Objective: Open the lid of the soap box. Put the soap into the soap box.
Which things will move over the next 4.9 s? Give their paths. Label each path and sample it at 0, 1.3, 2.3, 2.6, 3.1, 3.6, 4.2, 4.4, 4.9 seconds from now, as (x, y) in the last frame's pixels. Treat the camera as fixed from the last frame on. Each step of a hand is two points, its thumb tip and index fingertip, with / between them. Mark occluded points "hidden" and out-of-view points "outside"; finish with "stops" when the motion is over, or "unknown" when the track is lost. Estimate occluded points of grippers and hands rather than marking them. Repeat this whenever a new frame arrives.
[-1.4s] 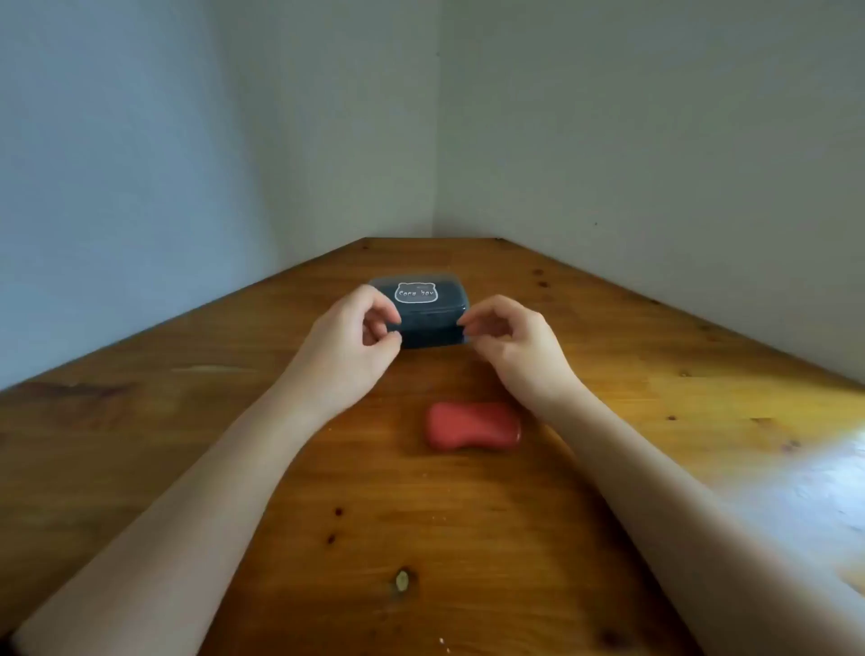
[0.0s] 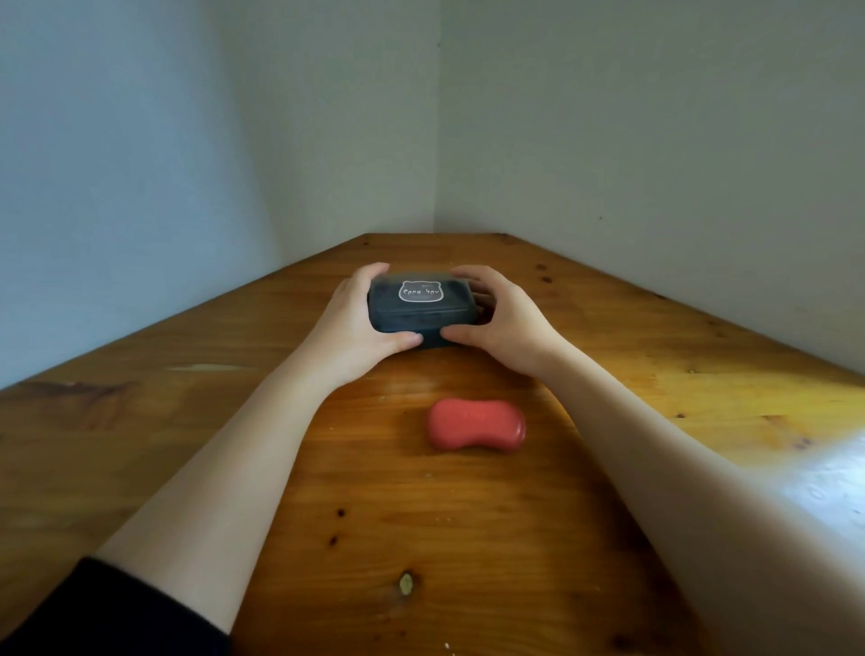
dark blue soap box with clear hinged lid: (423, 308) (438, 348) stops
left hand: (419, 338)/(386, 261) (433, 387)/(406, 294) (421, 364)/(434, 318) (419, 362)/(430, 323) (410, 296)/(421, 290) (386, 232)/(403, 258) (375, 273)/(392, 278) (398, 297)/(366, 264) (427, 390)/(396, 309)
right hand: (444, 334)/(453, 271) (462, 385)/(468, 300) (463, 390)/(472, 297) (466, 391)/(482, 291) (466, 391)/(497, 267) (464, 388)/(492, 271) (466, 389)/(490, 274) (463, 388)/(485, 279) (460, 387)/(476, 290)

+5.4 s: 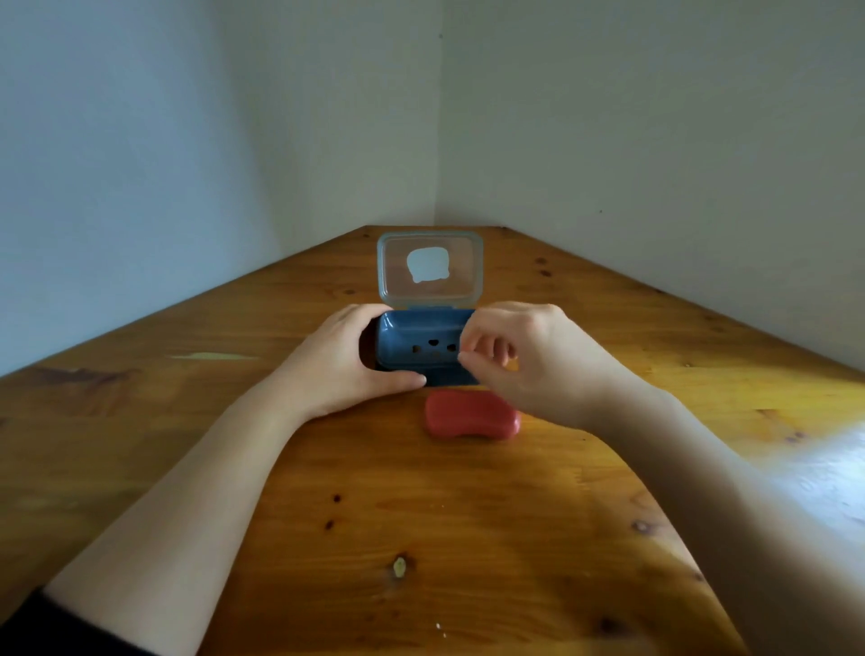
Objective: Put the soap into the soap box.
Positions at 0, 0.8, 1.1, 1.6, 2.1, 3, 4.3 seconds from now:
red soap bar: (472, 414) (470, 414) (469, 414) (459, 410) (442, 347) (441, 328) (436, 337)
right hand: (467, 353)/(468, 355) (448, 444)/(434, 385) (443, 440)/(446, 397) (433, 432)/(426, 384) (431, 376)/(427, 314) (428, 346)/(421, 287) (424, 348)/(416, 305)

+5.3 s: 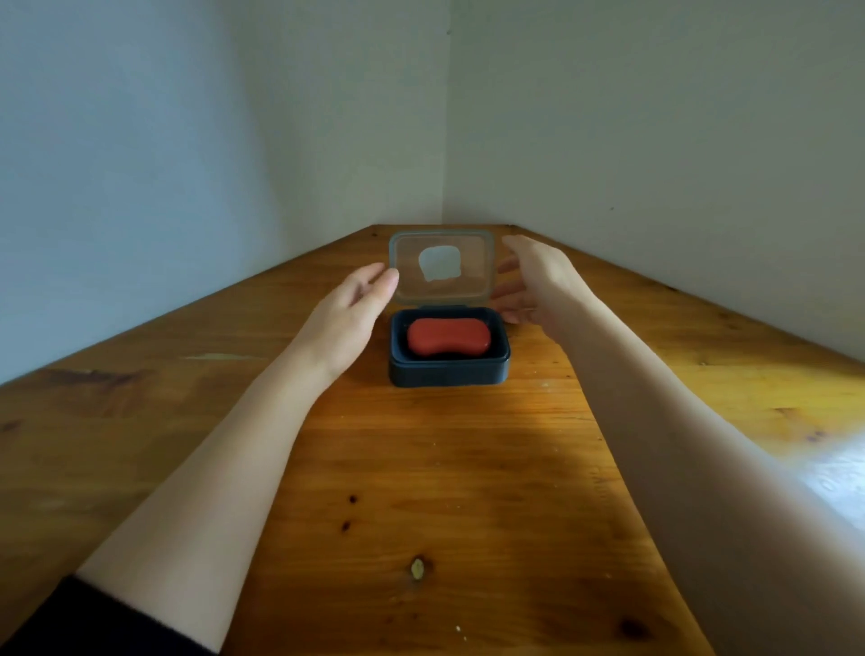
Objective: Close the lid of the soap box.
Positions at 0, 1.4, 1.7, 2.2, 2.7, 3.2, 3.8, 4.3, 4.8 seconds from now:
dark blue soap box with clear hinged lid: (447, 338) (448, 338) (448, 339) (449, 339) (449, 340) (449, 342) (449, 335) (444, 312) (442, 305)
red soap bar: (449, 337) (449, 337) (449, 337) (449, 337) (449, 337) (449, 337) (449, 329) (443, 307) (441, 300)
left hand: (391, 269)/(387, 259) (399, 227)/(413, 274) (397, 250)/(415, 277) (397, 294)/(414, 287) (400, 348)/(412, 302) (409, 358)/(413, 295) (423, 370)/(410, 279) (412, 342)/(395, 264) (410, 330)/(391, 261)
right hand: (505, 243)/(494, 272) (478, 220)/(474, 266) (483, 243)/(477, 268) (491, 291)/(481, 284) (491, 347)/(486, 292) (494, 366)/(480, 300) (481, 363)/(478, 290) (471, 335)/(471, 273) (468, 333)/(472, 267)

